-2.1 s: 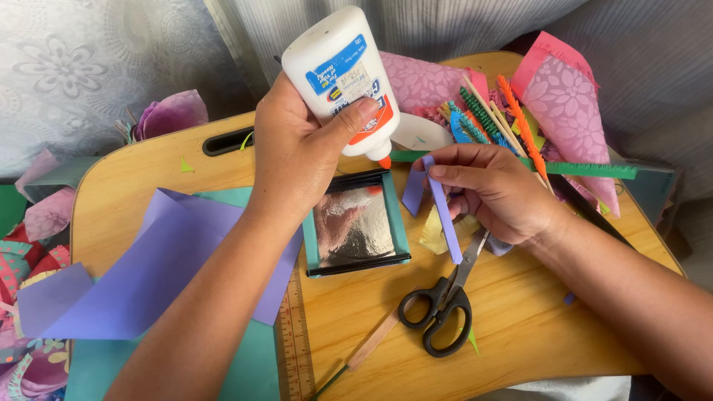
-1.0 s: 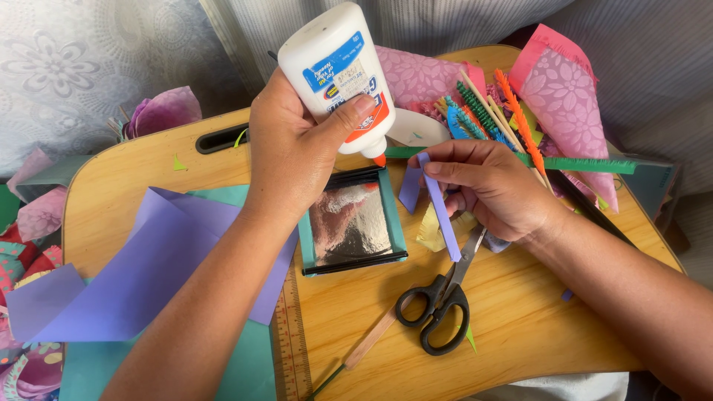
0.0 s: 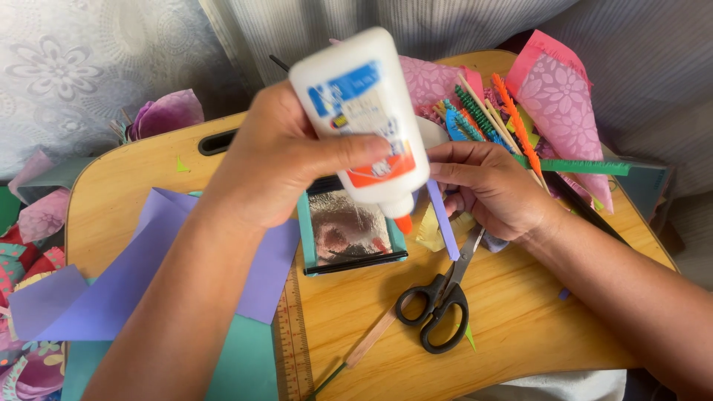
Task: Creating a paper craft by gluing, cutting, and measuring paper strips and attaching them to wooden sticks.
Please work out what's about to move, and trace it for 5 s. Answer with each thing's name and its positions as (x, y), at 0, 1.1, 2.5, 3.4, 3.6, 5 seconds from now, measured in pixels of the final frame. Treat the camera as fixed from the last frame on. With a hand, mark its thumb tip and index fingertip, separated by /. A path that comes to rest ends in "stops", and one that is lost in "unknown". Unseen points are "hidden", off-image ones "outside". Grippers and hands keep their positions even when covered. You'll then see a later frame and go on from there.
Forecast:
white glue bottle with orange tip: (362, 120) (397, 168) (324, 71) (283, 84) (281, 91) (277, 95)
left hand: (384, 156)/(384, 116) (413, 202)/(416, 163) (370, 116)/(344, 65) (282, 119)/(298, 115) (280, 121)/(302, 121) (294, 146)/(308, 139)

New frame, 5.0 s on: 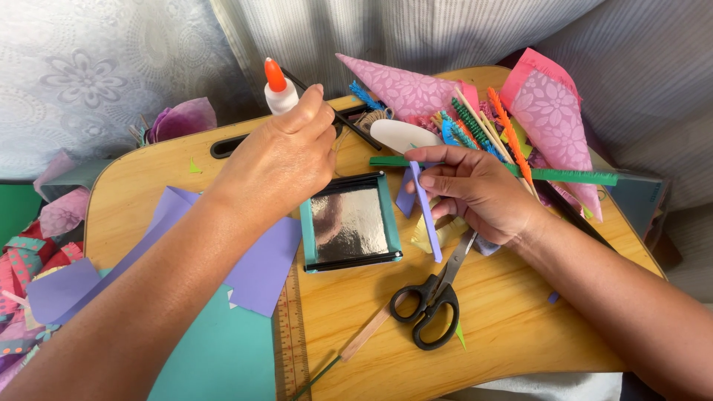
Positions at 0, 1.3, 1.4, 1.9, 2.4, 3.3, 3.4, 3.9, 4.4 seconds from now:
white glue bottle with orange tip: (284, 104) (291, 118) stops
long folded purple paper strip: (427, 212) (414, 240) (407, 239) (395, 224) (394, 225) (406, 222) (406, 199) (404, 201) (397, 206)
left hand: (299, 150)/(311, 145) (407, 188)/(394, 214) (410, 187)/(389, 212) (380, 198)/(371, 215) (382, 205)/(376, 217) (402, 181)/(377, 203) (400, 165)/(377, 196) (378, 149)/(387, 136) (364, 164)/(386, 153)
right hand: (422, 184)/(408, 159) (417, 192)/(409, 174) (412, 198)/(408, 189) (411, 202)/(403, 198) (408, 205)/(401, 203) (412, 216)/(407, 206) (417, 211)/(422, 204) (408, 207)/(420, 194) (398, 211)/(410, 198)

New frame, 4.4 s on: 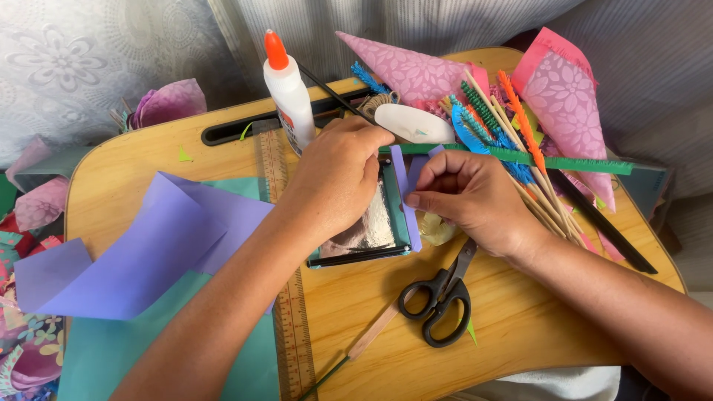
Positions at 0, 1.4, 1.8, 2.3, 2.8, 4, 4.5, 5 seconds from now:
left hand: (371, 152)/(394, 141) (368, 164)/(386, 158) (367, 164)/(385, 158) (368, 166)/(384, 161) (368, 168)/(381, 165) (367, 167)/(378, 169) (360, 158)/(390, 131) (370, 153)/(389, 125)
right hand: (407, 203)/(419, 190) (399, 204)/(405, 190) (400, 204)/(404, 188) (400, 206)/(400, 190) (399, 205)/(400, 188) (402, 201)/(402, 186) (409, 275)/(409, 151) (403, 280)/(402, 152)

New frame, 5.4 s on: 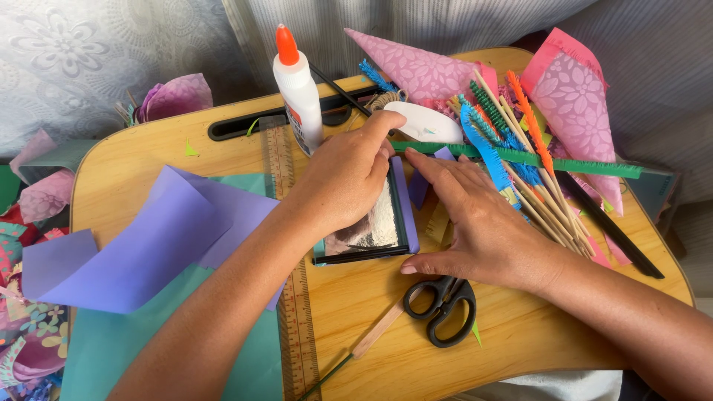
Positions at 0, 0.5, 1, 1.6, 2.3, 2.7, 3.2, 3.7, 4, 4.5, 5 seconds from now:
left hand: (383, 150)/(398, 126) (381, 152)/(398, 127) (372, 152)/(401, 116) (371, 157)/(406, 129) (365, 165)/(402, 140) (366, 165)/(398, 158) (368, 163)/(402, 154) (369, 163)/(396, 160) (371, 162)/(393, 162) stops
right hand: (406, 273)/(409, 153) (406, 274)/(410, 153) (438, 233)/(413, 161) (456, 192)/(417, 211) (477, 242)/(418, 240) (474, 249)/(415, 248) (484, 242)/(417, 245) (484, 244)/(416, 243) stops

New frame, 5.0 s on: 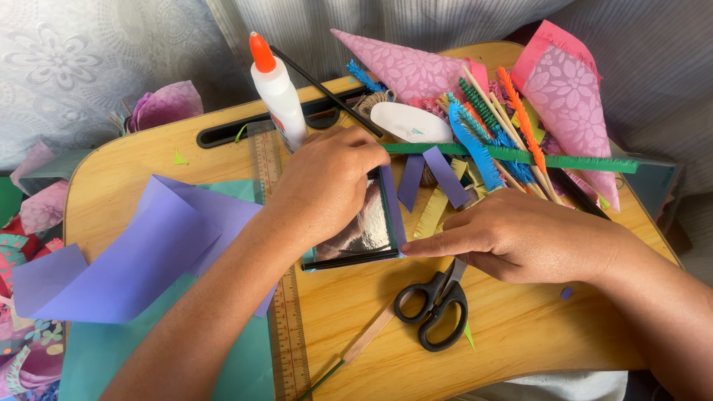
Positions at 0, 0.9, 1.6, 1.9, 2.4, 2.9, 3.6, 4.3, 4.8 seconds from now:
left hand: (359, 166)/(381, 168) (357, 168)/(380, 171) (358, 168)/(379, 171) (359, 168)/(378, 172) (358, 170)/(381, 171) (356, 170)/(378, 172) (345, 167)/(380, 158) (346, 231)/(352, 235) (352, 202)/(364, 202)
right hand: (471, 248)/(403, 250) (468, 251)/(405, 251) (469, 248)/(404, 250) (468, 249)/(404, 253) (473, 247)/(404, 253) (471, 248)/(404, 253) (443, 204)/(420, 200) (434, 216)/(400, 199) (428, 220)/(400, 197)

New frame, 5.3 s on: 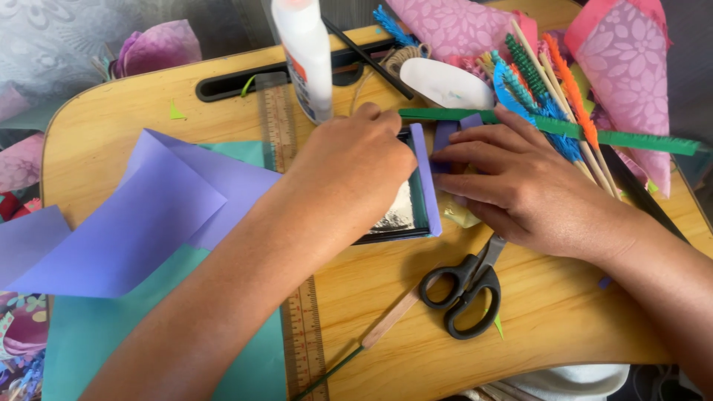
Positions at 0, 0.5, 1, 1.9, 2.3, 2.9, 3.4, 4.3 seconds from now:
left hand: (369, 173)/(384, 178) (367, 192)/(377, 204) (366, 177)/(395, 186) (368, 121)/(353, 146) (309, 97)/(322, 132) (383, 135)/(368, 157) (435, 151)/(418, 159) (407, 351)/(390, 311)
right hand: (467, 201)/(433, 182) (472, 207)/(440, 193) (485, 202)/(451, 190) (596, 65)/(591, 46) (573, 82)/(571, 71) (623, 73)/(582, 85) (657, 40)/(646, 44) (445, 345)/(432, 327)

